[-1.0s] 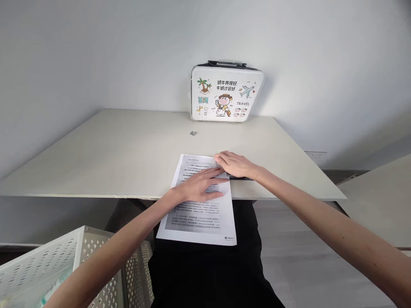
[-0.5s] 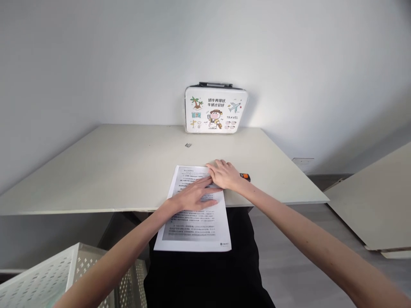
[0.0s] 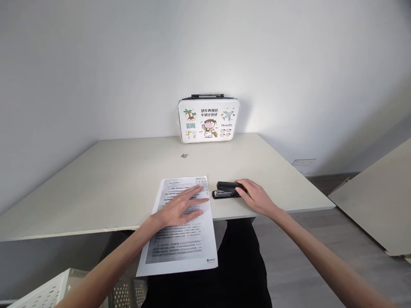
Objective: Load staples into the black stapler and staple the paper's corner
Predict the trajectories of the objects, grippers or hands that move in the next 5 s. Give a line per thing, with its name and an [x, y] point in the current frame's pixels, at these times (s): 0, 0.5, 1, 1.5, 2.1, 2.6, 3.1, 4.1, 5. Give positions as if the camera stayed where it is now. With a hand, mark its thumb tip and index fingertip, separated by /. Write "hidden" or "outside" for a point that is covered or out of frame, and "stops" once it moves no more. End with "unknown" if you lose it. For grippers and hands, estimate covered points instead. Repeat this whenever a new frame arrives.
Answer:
black stapler with orange button: [229, 189] [240, 182] [254, 168] [264, 162] [214, 182] [205, 188] stops
printed paper sheets: [181, 222] [178, 216] [218, 192] [239, 182] [262, 173] stops
left hand: [201, 213]/[209, 200] [167, 219]/[177, 201] [208, 205]/[210, 186] unknown
right hand: [237, 188]/[234, 187] [242, 186]/[242, 183] [256, 173]/[256, 171] [267, 170]/[267, 167] [218, 185]/[218, 181] [218, 180]/[212, 183] [221, 179]/[214, 182] [221, 179]/[214, 182] [212, 192]/[213, 187]

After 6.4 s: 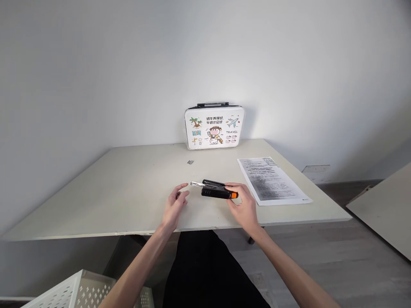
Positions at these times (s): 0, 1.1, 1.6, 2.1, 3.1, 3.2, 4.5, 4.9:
black stapler with orange button: [218, 190] [186, 170] [182, 166] stops
small clump of staples: hidden [172, 199] [174, 196] [223, 190] [305, 180] [306, 181] [300, 185] [300, 185]
left hand: [188, 190]/[189, 185] [177, 190]/[178, 189] [172, 189]/[180, 186] [192, 183]/[203, 181] [191, 189]/[195, 194] [191, 190]/[195, 194] [191, 196]/[193, 198] [187, 196]/[192, 200]
right hand: [230, 196]/[225, 190] [188, 174]/[192, 170] [189, 187]/[188, 177] [199, 195]/[194, 193] [299, 180]/[295, 176] [299, 181]/[295, 176] [198, 178]/[196, 167] [188, 172]/[189, 166]

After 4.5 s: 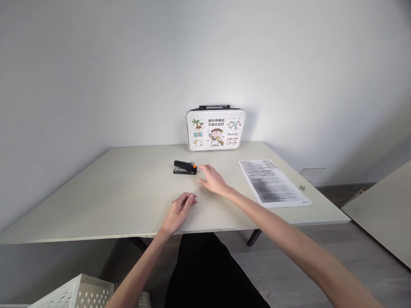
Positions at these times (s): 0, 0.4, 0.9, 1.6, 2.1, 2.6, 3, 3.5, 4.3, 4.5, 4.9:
black stapler with orange button: [185, 168] [183, 168] [200, 184] [215, 194] stops
silver staple strip: hidden hidden [192, 163] [192, 163] [192, 163] [192, 163] [192, 163] [192, 163] [192, 163] [191, 165] [188, 171]
silver staple strip: hidden hidden [192, 165] [192, 165] [192, 165] [192, 165] [192, 165] [192, 165] [192, 165] [191, 167] [190, 172]
left hand: [196, 197]/[197, 200] [191, 198]/[195, 202] [188, 196]/[191, 198] [205, 198]/[204, 197] [204, 197]/[204, 198] [204, 198]/[203, 198] [193, 200]/[193, 198] [183, 199]/[184, 187] [194, 170]/[192, 160] [196, 168]/[195, 160] [194, 176]/[196, 170]
right hand: [201, 179]/[198, 169] [190, 174]/[191, 167] [209, 189]/[209, 182] [226, 196]/[223, 189] [230, 187]/[224, 190] [229, 189]/[224, 192] [223, 198]/[223, 192] [224, 197]/[224, 192] stops

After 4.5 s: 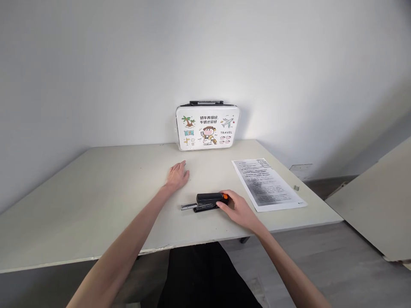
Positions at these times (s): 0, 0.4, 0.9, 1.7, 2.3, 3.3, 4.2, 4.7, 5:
silver staple strip: [181, 168] [179, 175] [175, 186] [172, 183] [181, 192] [188, 207] [190, 208] hidden hidden
silver staple strip: [182, 170] [180, 177] [177, 190] [183, 192] stops
left hand: [187, 171]/[186, 162] [185, 180]/[187, 172] [172, 186]/[176, 180] [171, 182]/[169, 186] [181, 194]/[185, 192] [191, 206]/[191, 205] [189, 209]/[189, 207] [192, 209]/[190, 208] [202, 209]/[198, 206]

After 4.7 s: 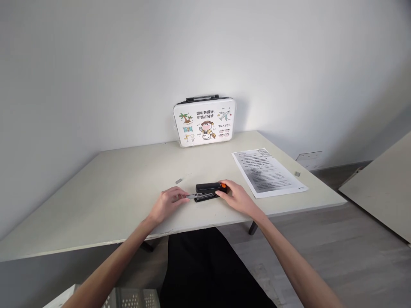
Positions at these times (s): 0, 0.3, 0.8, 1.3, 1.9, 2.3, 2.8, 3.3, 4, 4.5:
silver staple strip: [179, 181] [179, 181] [179, 181] [179, 181] [179, 181] [177, 177] [168, 165] stops
left hand: [190, 198]/[189, 198] [199, 197]/[196, 196] [201, 195]/[196, 194] [202, 195]/[197, 194] [181, 183]/[177, 178] [178, 177]/[176, 178] [168, 165]/[167, 167] [182, 177]/[182, 176] [200, 197]/[198, 194] [202, 197]/[197, 196]

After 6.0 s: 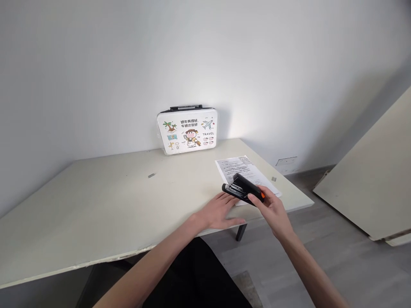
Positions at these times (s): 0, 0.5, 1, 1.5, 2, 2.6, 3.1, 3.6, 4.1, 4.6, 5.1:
black stapler with orange button: [243, 189] [237, 191] [220, 193] [213, 190] [214, 190] [212, 191] [210, 191] [204, 182] [172, 172] stops
printed paper sheets: [244, 177] [182, 209] [172, 211] [175, 212] [181, 210] [179, 227] [179, 227] [163, 228] [155, 221] [152, 219] [154, 217]
left hand: [246, 226]/[247, 199] [163, 246]/[169, 224] [163, 249]/[171, 228] [171, 236]/[175, 219] [198, 205]/[200, 193] [200, 216]/[205, 203] [198, 211]/[198, 194] [165, 214]/[168, 198] [145, 217]/[147, 199] [138, 208]/[141, 197] [155, 200]/[157, 190]
right hand: [250, 194]/[249, 188] [242, 195]/[242, 191] [224, 195]/[224, 191] [217, 189]/[216, 187] [206, 174]/[207, 181] [200, 176]/[202, 186] [203, 181]/[203, 186] [203, 182]/[205, 181] [171, 173]/[174, 172] [175, 171]/[176, 168] [181, 173]/[180, 169]

